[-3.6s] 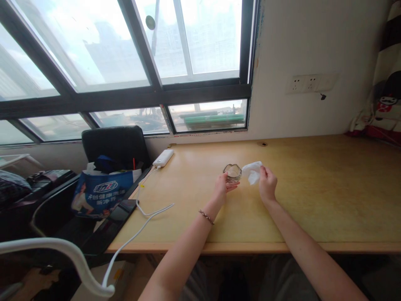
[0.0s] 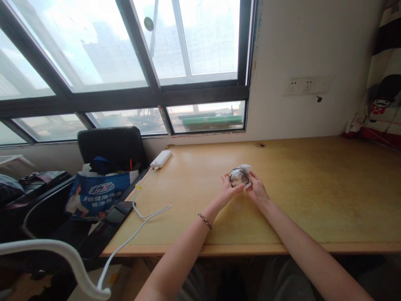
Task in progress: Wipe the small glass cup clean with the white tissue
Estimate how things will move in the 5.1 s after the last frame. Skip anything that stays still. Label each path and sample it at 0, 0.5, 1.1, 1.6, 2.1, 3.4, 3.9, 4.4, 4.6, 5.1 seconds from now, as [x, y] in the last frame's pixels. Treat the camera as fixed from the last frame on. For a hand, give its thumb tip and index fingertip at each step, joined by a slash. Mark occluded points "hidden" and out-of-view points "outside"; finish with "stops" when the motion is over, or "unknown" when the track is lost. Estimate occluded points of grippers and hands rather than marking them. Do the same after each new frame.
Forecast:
small glass cup: [239, 177] [231, 176] [236, 177] [228, 176] [232, 178] hidden hidden [289, 157] stops
white tissue: [246, 171] [239, 172] [242, 170] [244, 178] [247, 198] hidden hidden [245, 176] [242, 179] [236, 181]
left hand: [243, 183]/[234, 175] [242, 186]/[229, 169] [245, 188]/[229, 168] [221, 172]/[228, 173] [224, 171]/[232, 179] [241, 185]/[241, 191] [241, 184]/[241, 190] [239, 180]/[238, 176] [232, 174]/[236, 177] [230, 178]/[229, 175]
right hand: [249, 172]/[243, 170] [244, 176]/[239, 174] [245, 174]/[241, 168] [247, 174]/[244, 174] [237, 180]/[239, 173] unknown

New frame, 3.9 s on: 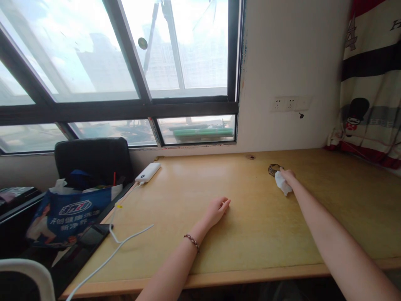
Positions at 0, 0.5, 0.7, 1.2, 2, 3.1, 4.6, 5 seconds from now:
white tissue: hidden [234, 193] [231, 196] [225, 198] [226, 202] [225, 190] [225, 197] [228, 194]
left hand: [230, 202]/[230, 208] [228, 197]/[227, 192] [220, 191]/[225, 194] [219, 195]/[218, 192] [226, 201]/[213, 178] [221, 194]/[216, 184] [220, 193]/[217, 184] [225, 198]/[226, 193]

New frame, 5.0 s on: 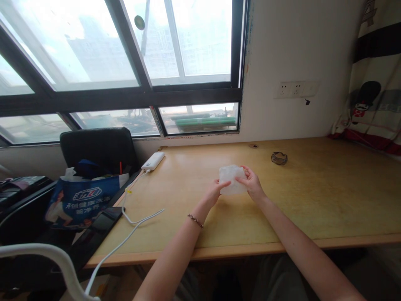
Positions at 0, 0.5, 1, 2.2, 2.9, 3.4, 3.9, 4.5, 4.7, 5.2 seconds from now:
left hand: [230, 182]/[230, 178] [229, 182]/[230, 180] [227, 181]/[227, 179] [227, 187]/[233, 186] [234, 188]/[234, 182] [237, 194]/[241, 192] [230, 188]/[237, 184] [231, 192]/[238, 193] [230, 192]/[237, 193] [229, 183]/[232, 184]
right hand: [237, 177]/[242, 166] [243, 172]/[243, 170] [237, 181]/[235, 178] [241, 175]/[244, 169] [241, 175]/[242, 168] [247, 170]/[247, 167] [241, 173]/[227, 176] [244, 170]/[232, 170] [245, 169]/[235, 168] [242, 176]/[245, 163]

